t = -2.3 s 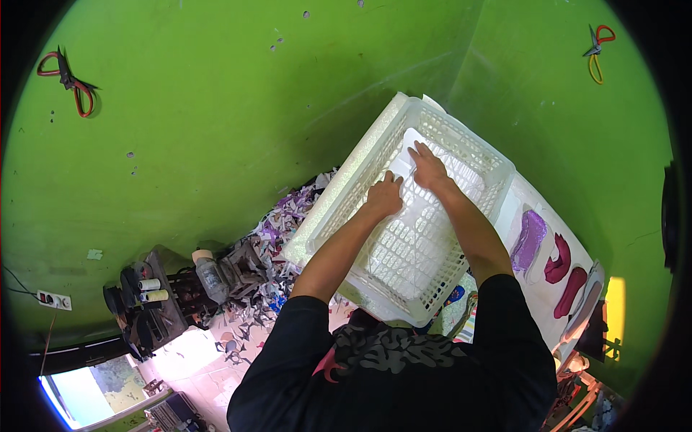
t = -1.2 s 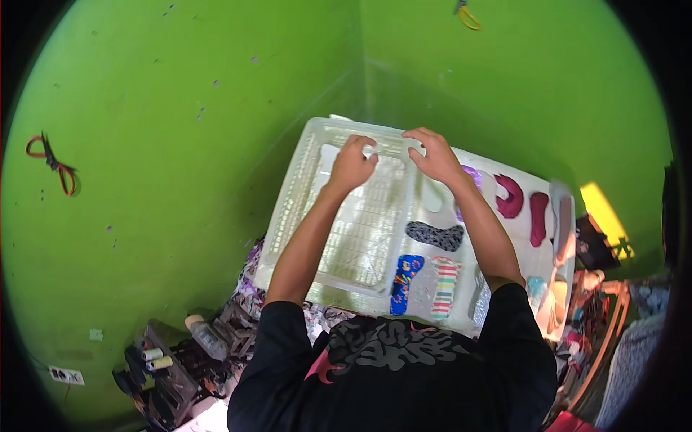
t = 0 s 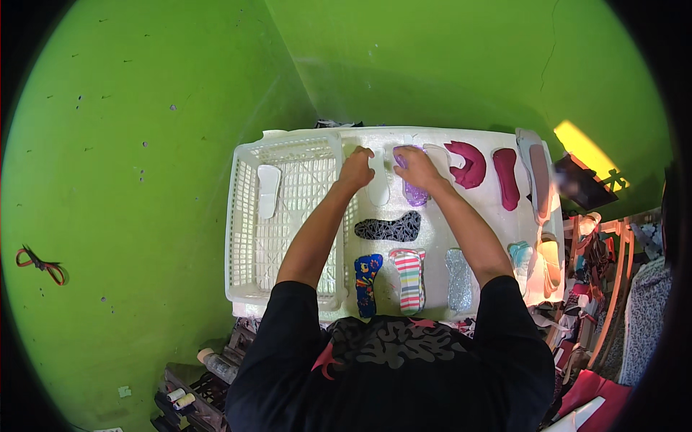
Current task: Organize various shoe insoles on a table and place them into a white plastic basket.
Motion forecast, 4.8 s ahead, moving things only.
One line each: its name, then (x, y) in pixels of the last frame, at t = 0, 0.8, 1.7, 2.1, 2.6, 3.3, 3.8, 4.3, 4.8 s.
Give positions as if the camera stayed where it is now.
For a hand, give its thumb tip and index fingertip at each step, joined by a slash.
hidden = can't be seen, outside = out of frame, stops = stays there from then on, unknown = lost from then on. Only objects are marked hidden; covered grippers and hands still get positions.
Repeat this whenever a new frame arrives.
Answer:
white insole: (378, 180) (377, 186) (380, 173) (377, 172) (359, 196) (310, 220) (283, 213) (270, 190) (271, 186)
left hand: (369, 171)/(371, 157) (371, 177)/(364, 154) (376, 155)/(375, 148) (361, 140)/(360, 140) (347, 181)/(321, 159) (314, 231)/(311, 220) (289, 234)/(287, 224) (274, 216)/(272, 208) (276, 211)/(274, 202)
right hand: (396, 168)/(395, 153) (378, 171)/(379, 157) (388, 158)/(388, 152) (383, 148)/(384, 148) (367, 172)/(368, 168) (322, 194)/(324, 191) (292, 188)/(290, 181) (287, 174)/(281, 174) (286, 181)/(278, 170)

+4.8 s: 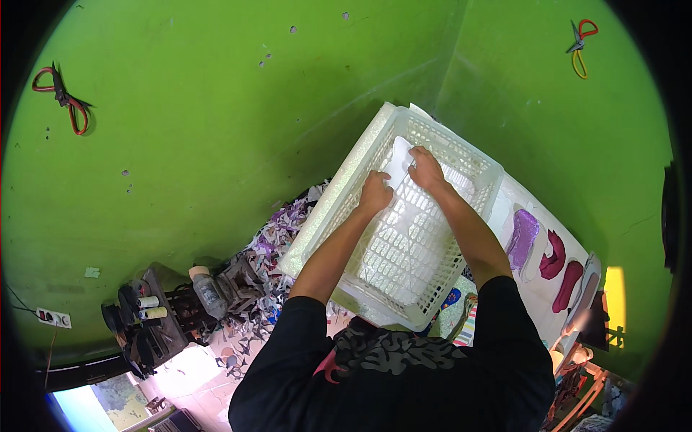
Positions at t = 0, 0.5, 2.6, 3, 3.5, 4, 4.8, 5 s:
white insole: hidden hidden (492, 229) (492, 229) (492, 229) (493, 229) (503, 228) (515, 240)
left hand: (387, 189)/(388, 179) (389, 200)/(394, 186) (496, 223)/(503, 212) (481, 221)/(489, 198) (482, 222)/(484, 195) (483, 223)/(486, 195) (493, 213)/(496, 205) (509, 222)/(509, 216)
right hand: (413, 167)/(411, 151) (408, 174)/(403, 155) (521, 242)/(523, 231) (497, 224)/(505, 209) (485, 222)/(499, 203) (492, 219)/(500, 207) (505, 216)/(504, 212) (516, 226)/(517, 223)

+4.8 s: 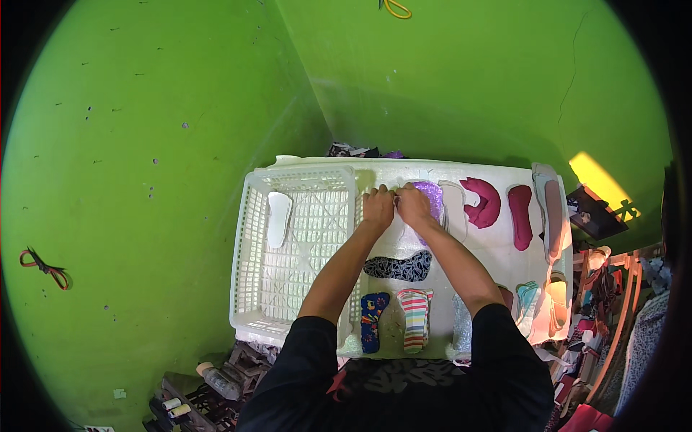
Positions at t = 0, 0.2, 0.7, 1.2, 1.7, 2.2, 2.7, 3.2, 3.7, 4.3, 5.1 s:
white insole: (394, 214) (398, 220) (379, 245) (346, 255) (318, 254) (289, 230) (280, 215) (280, 213) (282, 215) (276, 217) (276, 217)
left hand: (389, 203)/(389, 194) (398, 205)/(397, 198) (370, 209)/(368, 214) (348, 259)/(346, 246) (321, 271)/(316, 256) (292, 254)/(289, 247) (285, 239)/(282, 231) (289, 244)/(282, 233) (293, 250)/(285, 233) (300, 208)/(297, 198) (387, 202)/(386, 191)
right hand: (401, 199)/(399, 195) (408, 204)/(409, 200) (396, 224)/(398, 215) (363, 245)/(366, 237) (337, 229)/(336, 222) (308, 207)/(303, 205) (299, 203)/(291, 196) (302, 205)/(289, 195) (305, 215)/(290, 201) (360, 194)/(352, 187) (429, 207)/(424, 200)

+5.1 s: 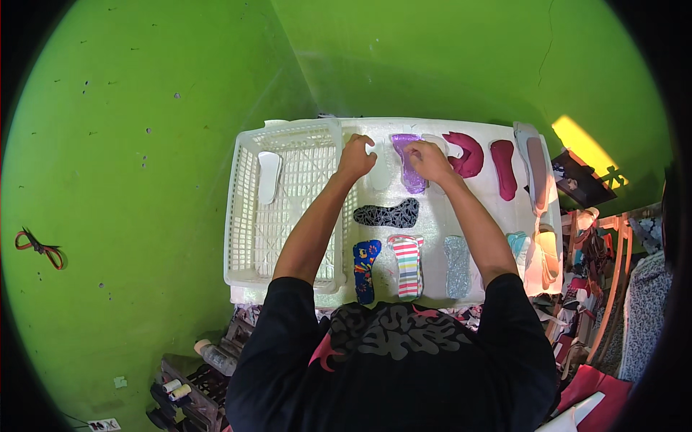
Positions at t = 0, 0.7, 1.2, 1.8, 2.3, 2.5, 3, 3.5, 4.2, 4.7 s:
white insole: (381, 167) (381, 167) (379, 168) (382, 156) (374, 161) (354, 172) (304, 204) (289, 191) (273, 171) (271, 174)
left hand: (374, 154)/(373, 144) (372, 165)/(361, 148) (373, 162)/(365, 145) (383, 143)/(379, 139) (369, 142)/(356, 120) (355, 156)/(351, 145) (309, 186)/(306, 176) (294, 213)/(290, 204) (278, 195)/(276, 186) (280, 201)/(273, 190)
right hand: (414, 156)/(410, 151) (383, 156)/(381, 142) (381, 161)/(379, 145) (391, 147)/(391, 141) (388, 133)/(390, 129) (372, 140)/(374, 130) (322, 181)/(317, 169) (306, 173)/(299, 165) (290, 165)/(282, 156) (290, 169)/(280, 153)

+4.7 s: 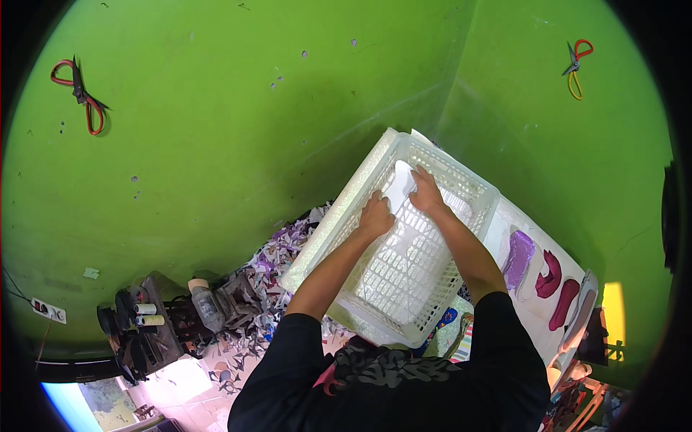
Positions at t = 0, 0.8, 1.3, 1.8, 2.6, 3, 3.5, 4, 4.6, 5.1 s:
white insole: hidden hidden (491, 247) (491, 247) (491, 247) (485, 244) (486, 246) (496, 248) (520, 282) (497, 287)
left hand: (390, 217)/(387, 201) (386, 224)/(386, 205) (440, 207)/(440, 193) (506, 227)/(509, 215) (482, 244)/(485, 221) (482, 247)/(483, 213) (482, 244)/(489, 218) (492, 242)/(495, 229) (509, 273)/(517, 263) (468, 300)/(477, 287)
right hand: (415, 192)/(414, 171) (414, 206)/(407, 192) (484, 211)/(480, 201) (541, 260)/(542, 250) (497, 251)/(501, 238) (485, 248)/(491, 230) (483, 247)/(494, 226) (493, 248)/(510, 227) (531, 267)/(532, 259) (517, 271)/(522, 264)

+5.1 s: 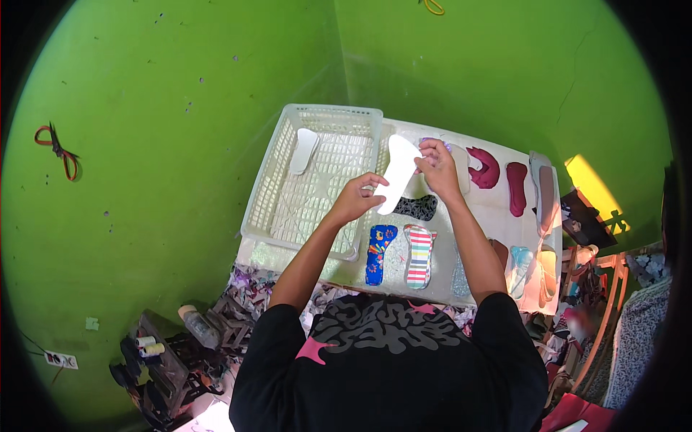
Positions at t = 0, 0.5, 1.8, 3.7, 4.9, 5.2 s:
white insole: (398, 174) (353, 181) (304, 148) stops
left hand: (384, 201)/(387, 186) (345, 212)/(345, 199) (306, 171)/(301, 164) (315, 184)/(315, 168) (394, 122)/(394, 107) (401, 138)/(405, 125)
right hand: (418, 157)/(419, 149) (372, 162)/(369, 159) (323, 152)/(317, 135) (321, 155)/(313, 142) (444, 137)/(444, 125) (439, 146)/(439, 136)

